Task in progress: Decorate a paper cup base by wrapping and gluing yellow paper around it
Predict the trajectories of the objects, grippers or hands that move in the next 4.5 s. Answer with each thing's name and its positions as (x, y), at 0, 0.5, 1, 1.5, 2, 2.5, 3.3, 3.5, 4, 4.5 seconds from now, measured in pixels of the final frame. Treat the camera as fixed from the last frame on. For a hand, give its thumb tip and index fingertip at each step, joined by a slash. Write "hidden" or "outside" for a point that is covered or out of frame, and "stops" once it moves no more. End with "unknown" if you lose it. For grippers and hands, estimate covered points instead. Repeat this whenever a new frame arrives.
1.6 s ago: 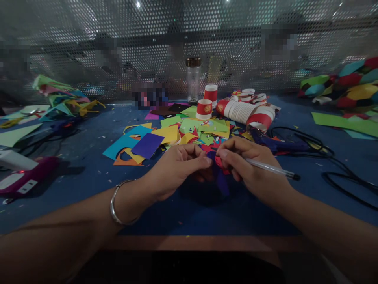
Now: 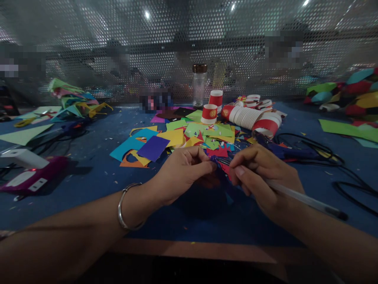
clear ballpoint pen: (286, 191) (286, 190) (286, 191) (287, 193) (285, 194) (285, 194) (285, 196) (285, 196) (284, 190) (242, 183)
small purple paper cutout: (218, 170) (218, 171) (218, 170) (218, 170) (218, 172) (219, 172) (219, 173) (219, 173) (215, 166) (206, 158)
left hand: (221, 165)/(208, 166) (223, 165)/(209, 166) (222, 165)/(209, 166) (223, 166)/(209, 167) (223, 168)/(210, 168) (221, 167)/(210, 168) (219, 167)/(211, 167) (220, 166)/(210, 167) (217, 161)/(206, 161) (208, 152)/(197, 152)
right hand: (233, 168)/(230, 172) (233, 168)/(230, 171) (233, 168)/(230, 172) (233, 170)/(229, 173) (231, 170)/(227, 174) (232, 170)/(228, 174) (231, 170)/(227, 174) (233, 171)/(228, 175) (236, 164)/(233, 167) (230, 169)/(218, 165)

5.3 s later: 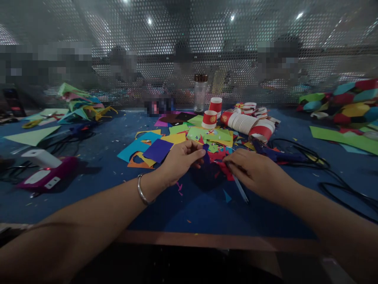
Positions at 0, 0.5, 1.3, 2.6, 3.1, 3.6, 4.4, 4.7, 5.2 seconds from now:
small purple paper cutout: (206, 155) (206, 150) (208, 148) (205, 148) stops
left hand: (209, 152)/(202, 153) (208, 148)/(201, 149) (212, 150)/(206, 155) (209, 156)/(202, 151) (207, 156)/(200, 149) (205, 155)/(198, 145) (204, 154)/(201, 146) (203, 155)/(206, 146) (203, 158)/(206, 146)
right hand: (230, 164)/(222, 168) (209, 158)/(214, 166) (213, 160)/(216, 166) (232, 147)/(240, 154) (227, 154)/(236, 161) (231, 156)/(238, 161) (243, 172)/(251, 174) (245, 169)/(255, 171) (246, 165)/(253, 165)

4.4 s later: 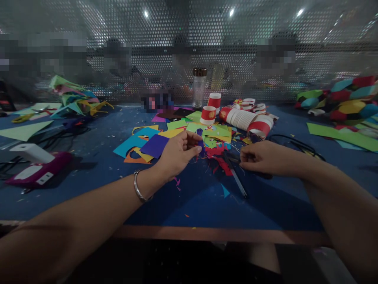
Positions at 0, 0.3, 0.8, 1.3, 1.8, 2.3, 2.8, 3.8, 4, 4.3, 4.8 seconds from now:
small purple paper cutout: (200, 141) (201, 142) (202, 143) (202, 144) (203, 147) (204, 149) (206, 151) (211, 156) (211, 156) (210, 158) (205, 159)
scissors with dark red handles: (248, 166) (248, 166) (248, 166) (247, 158) (243, 149) (230, 153) (225, 156) (225, 160) (225, 160) (225, 161) (240, 161)
left hand: (203, 149)/(200, 141) (202, 150)/(204, 141) (202, 153)/(205, 141) (200, 153)/(204, 141) (205, 154)/(206, 142) (207, 157)/(209, 141) (211, 161)/(214, 143) (214, 168)/(221, 150) (214, 168)/(221, 149) (214, 168)/(221, 149) (207, 167)/(211, 152)
right hand: (241, 167)/(249, 169) (243, 164)/(253, 166) (245, 160)/(251, 161) (239, 144)/(253, 152) (230, 140)/(240, 145) (218, 146)/(231, 158) (217, 148)/(232, 165) (214, 156)/(231, 168) (214, 157)/(230, 168) (213, 156)/(231, 168) (227, 151)/(239, 161)

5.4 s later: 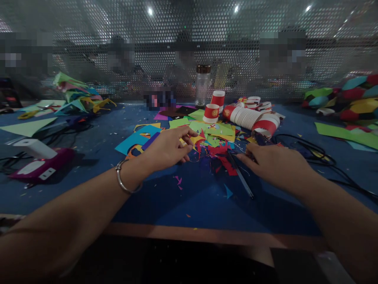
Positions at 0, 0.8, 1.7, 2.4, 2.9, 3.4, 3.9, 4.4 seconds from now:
small black paper piece: hidden (176, 155) (179, 148) (193, 146) (201, 145) (203, 147) stops
dark blue hot glue gun: (285, 149) (285, 149) (285, 149) (280, 148) (281, 140) (268, 141) (248, 143) (247, 146)
left hand: (189, 147)/(196, 139) (180, 165)/(177, 158) (182, 145)/(180, 143) (196, 146)/(196, 147) (201, 149)/(198, 142) (203, 151)/(202, 141) (205, 154)/(204, 142) (205, 155)/(205, 144)
right hand: (240, 154)/(250, 160) (242, 156)/(249, 161) (271, 144)/(276, 151) (285, 154)/(275, 145) (287, 151)/(279, 147) unknown

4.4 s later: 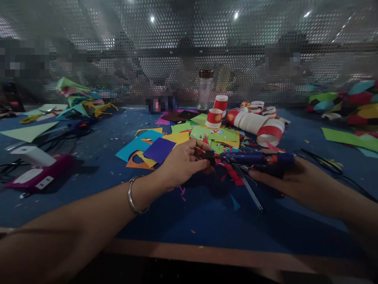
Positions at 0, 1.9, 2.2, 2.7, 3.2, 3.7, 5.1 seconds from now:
small black paper piece: (209, 157) (209, 158) (209, 158) (210, 158) (205, 153) (202, 149) (199, 145)
dark blue hot glue gun: (261, 161) (259, 165) (285, 161) (287, 155) (287, 159) (294, 162) (294, 162)
left hand: (210, 164)/(209, 151) (210, 165)/(211, 153) (210, 164)/(210, 153) (210, 164)/(209, 152) (205, 157)/(205, 147) (200, 153)/(202, 143) (200, 148)/(198, 138)
right hand: (249, 171)/(252, 177) (247, 171)/(254, 175) (276, 166)/(282, 171) (291, 164)/(290, 157) (291, 168)/(282, 158) (230, 166)/(229, 168) (215, 169)/(213, 168)

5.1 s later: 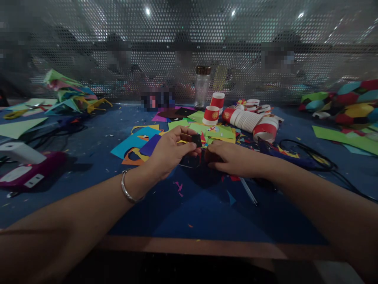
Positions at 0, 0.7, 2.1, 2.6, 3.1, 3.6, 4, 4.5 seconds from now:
small purple paper cutout: hidden (213, 154) (209, 149) (213, 144) (218, 138) (212, 148) (201, 137) (197, 132)
small black paper piece: (196, 141) (198, 145) (200, 148) (205, 147) (210, 145) (208, 155) (204, 148) (203, 143)
left hand: (197, 145)/(195, 135) (199, 151)/(199, 139) (203, 152)/(202, 143) (195, 141)/(196, 139) (202, 146)/(212, 146) (213, 160)/(207, 156) (204, 151)/(198, 148) (200, 144)/(195, 143)
right hand: (212, 166)/(210, 165) (215, 159)/(219, 156) (209, 152)/(216, 152) (214, 135)/(220, 148) (212, 145)/(218, 152) (206, 162)/(218, 163) (238, 154)/(242, 155) (287, 163)/(277, 155)

